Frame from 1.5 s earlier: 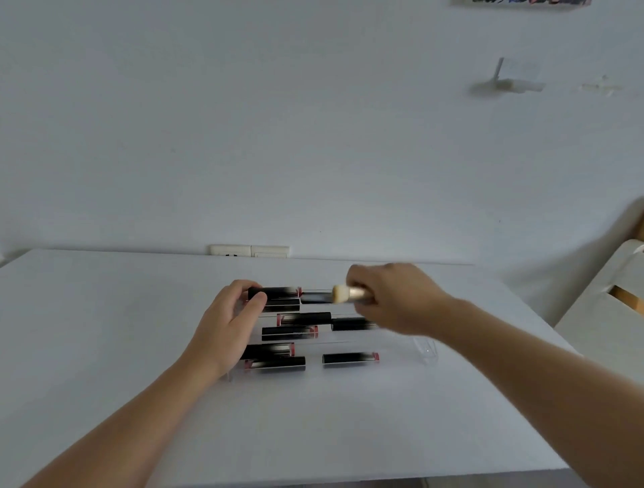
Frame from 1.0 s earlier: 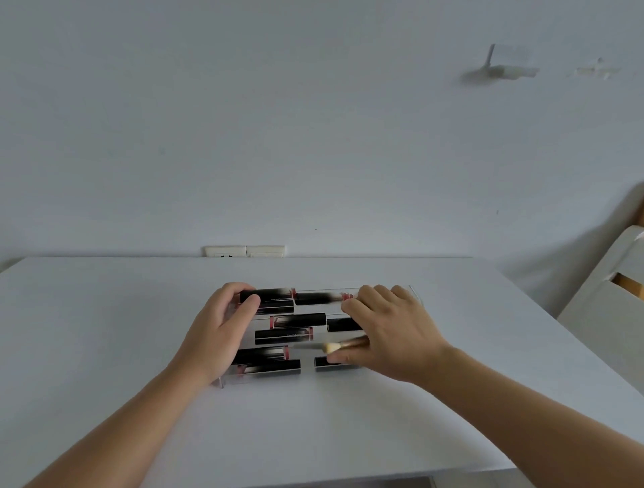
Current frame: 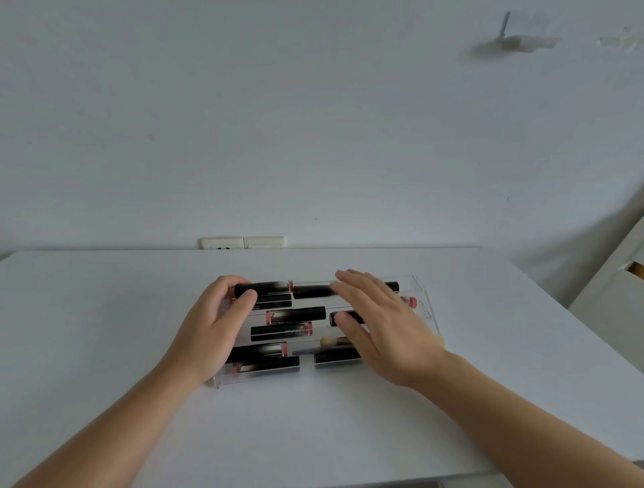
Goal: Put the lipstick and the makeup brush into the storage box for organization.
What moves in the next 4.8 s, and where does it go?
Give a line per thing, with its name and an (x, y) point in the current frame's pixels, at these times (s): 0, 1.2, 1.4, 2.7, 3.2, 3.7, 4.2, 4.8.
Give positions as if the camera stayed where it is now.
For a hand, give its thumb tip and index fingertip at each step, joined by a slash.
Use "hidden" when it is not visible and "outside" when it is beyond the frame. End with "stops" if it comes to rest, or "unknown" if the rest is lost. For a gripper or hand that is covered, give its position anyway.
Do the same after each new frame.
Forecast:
black lipstick with red end: (264, 288) (267, 271) (248, 253) (237, 275) (234, 276) (233, 275) stops
black lipstick with red end: (270, 301) (270, 301) (270, 301) (322, 210) (297, 238) (273, 270) (270, 271) (258, 275)
left hand: (250, 292)/(255, 291) (271, 274)/(277, 275) (245, 253)/(254, 247) (226, 276)/(244, 235) (240, 285)/(246, 247) (243, 289)/(246, 246) (241, 289)/(243, 246) (233, 293)/(246, 244)
right hand: (339, 312)/(333, 285) (283, 280)/(290, 288) (274, 282)/(277, 286) (323, 221)/(304, 223) (278, 251)/(278, 244) (254, 283)/(258, 274) (256, 287)/(261, 287) (233, 294)/(255, 277)

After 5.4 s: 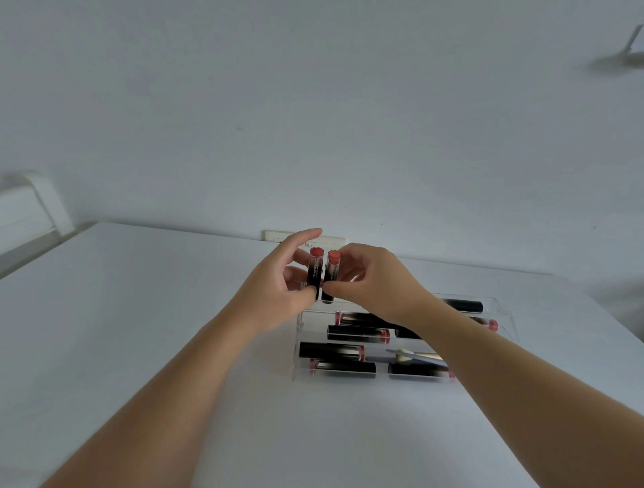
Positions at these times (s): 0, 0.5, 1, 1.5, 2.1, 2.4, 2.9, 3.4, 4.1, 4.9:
black lipstick with red end: (398, 300) (398, 300) (398, 300) (398, 300) (398, 300) (392, 298) (387, 279) (404, 293) (398, 265) (363, 275)
left hand: (313, 289)/(327, 232) (313, 288)/(328, 238) (315, 291)/(328, 240) (323, 297)/(331, 259) (340, 304)/(337, 289) (339, 304)/(335, 293) (330, 288)/(330, 268) (333, 290)/(337, 272) stops
right hand: (326, 286)/(325, 270) (323, 289)/(323, 270) (324, 293)/(322, 272) (379, 274)/(372, 272) (376, 301)/(353, 291) (375, 301)/(353, 295) (383, 272)/(372, 255) (410, 295)/(387, 282) (387, 277)/(394, 260) (360, 293)/(353, 281)

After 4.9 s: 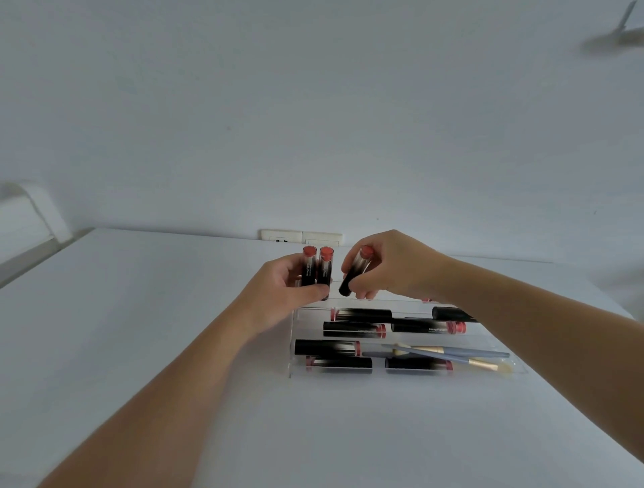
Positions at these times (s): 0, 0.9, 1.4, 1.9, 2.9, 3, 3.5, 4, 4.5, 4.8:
black lipstick with red end: (356, 271) (340, 274) stops
black lipstick with red end: (430, 300) (430, 300) (430, 300) (430, 300) (430, 300) (430, 300) (430, 300) (469, 288) (397, 273) (367, 276)
right hand: (355, 289)/(347, 277) (335, 290)/(338, 283) (334, 289)/(338, 282) (332, 292)/(334, 282) (407, 275)/(405, 268) (427, 283)/(426, 280) (425, 296)/(408, 292) (447, 290)/(433, 287) (388, 259)/(382, 243) (365, 266)/(359, 252)

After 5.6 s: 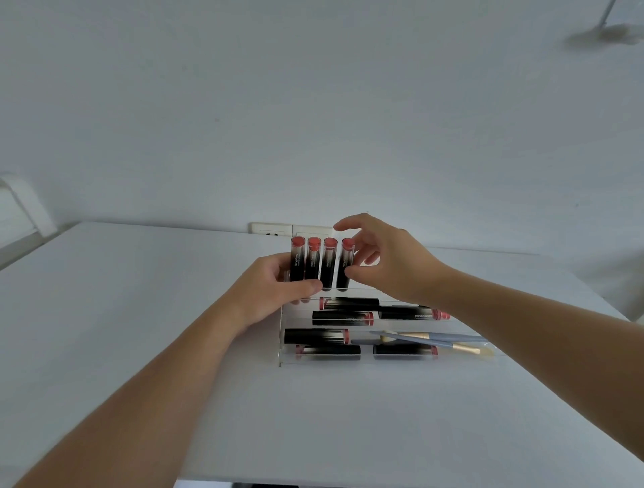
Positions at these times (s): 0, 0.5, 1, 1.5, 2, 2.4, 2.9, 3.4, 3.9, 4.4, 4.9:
slim blue-handled makeup brush: (438, 343) (438, 343) (438, 343) (438, 343) (438, 343) (438, 343) (438, 343) (438, 343) (438, 343) (383, 333) (444, 245)
black lipstick with red end: (349, 304) (349, 304) (349, 304) (349, 304) (349, 304) (349, 304) (349, 304) (346, 300) (346, 291) (301, 284) (302, 293)
left hand: (322, 281)/(323, 268) (322, 281)/(322, 270) (321, 281)/(322, 268) (321, 281)/(323, 267) (322, 282)/(322, 263) (305, 264)/(293, 248) (317, 295)/(314, 304) (330, 286)/(315, 311) (338, 275)/(330, 277) (298, 272)/(300, 259) (300, 285)/(304, 267)
right hand: (349, 269)/(333, 229) (347, 270)/(330, 224) (339, 278)/(331, 228) (341, 277)/(335, 226) (375, 288)/(376, 290) (375, 290)/(384, 297) (370, 289)/(392, 309) (368, 292)/(388, 309) (375, 299)/(375, 302) (376, 328)/(387, 332) (425, 200)/(425, 206)

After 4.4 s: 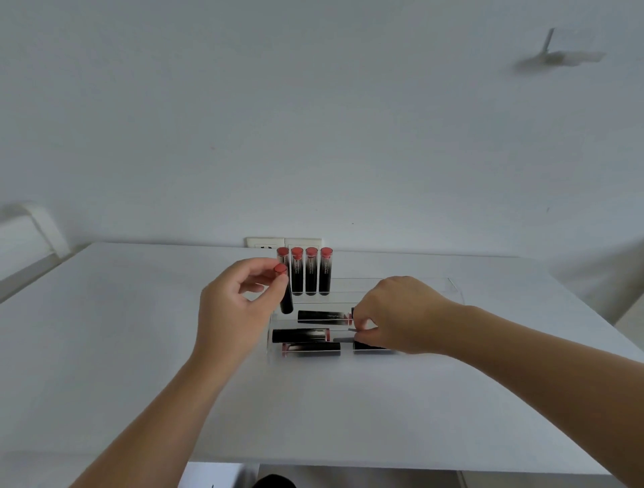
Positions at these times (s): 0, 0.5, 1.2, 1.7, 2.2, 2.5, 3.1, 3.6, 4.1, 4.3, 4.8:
slim blue-handled makeup brush: (362, 332) (409, 250) (392, 281) (394, 294) (394, 294) (394, 294) (394, 294) (396, 294) (390, 289) (390, 289) hidden
left hand: (281, 279)/(281, 267) (285, 290)/(287, 274) (284, 291)/(286, 274) (285, 293)/(286, 272) (283, 299)/(282, 270) (286, 300)/(283, 274) (289, 298)/(279, 278) (287, 302)/(284, 274) stops
right hand: (354, 327)/(365, 331) (389, 212)/(390, 217) (367, 281)/(356, 277) (374, 279)/(369, 279) (374, 286)/(374, 288) (376, 286)/(376, 289) (382, 289)/(383, 291) (382, 287)/(384, 291) (377, 278)/(380, 282) (353, 287)/(355, 288) (338, 313)/(345, 312)

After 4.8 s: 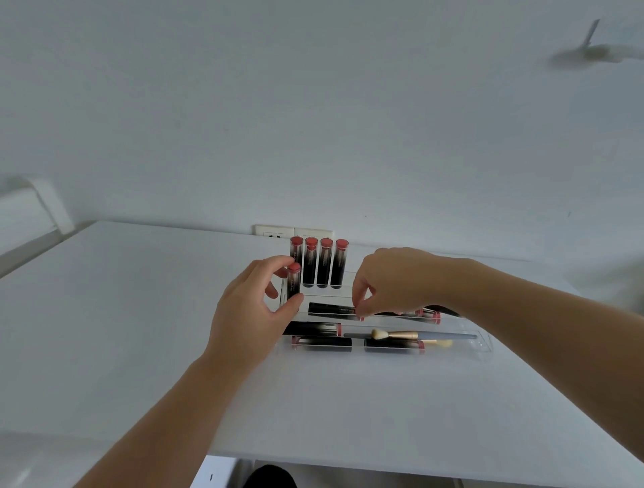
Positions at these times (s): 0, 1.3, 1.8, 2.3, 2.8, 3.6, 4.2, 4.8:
black lipstick with red end: (336, 311) (335, 297) (329, 290) (315, 290) (309, 289) stops
right hand: (351, 309)/(357, 308) (354, 284)/(358, 289) (331, 270)/(327, 270) (314, 271)/(312, 271) (310, 270)/(306, 270) (309, 273)/(311, 266) (313, 273)/(307, 271) (339, 260)/(338, 257)

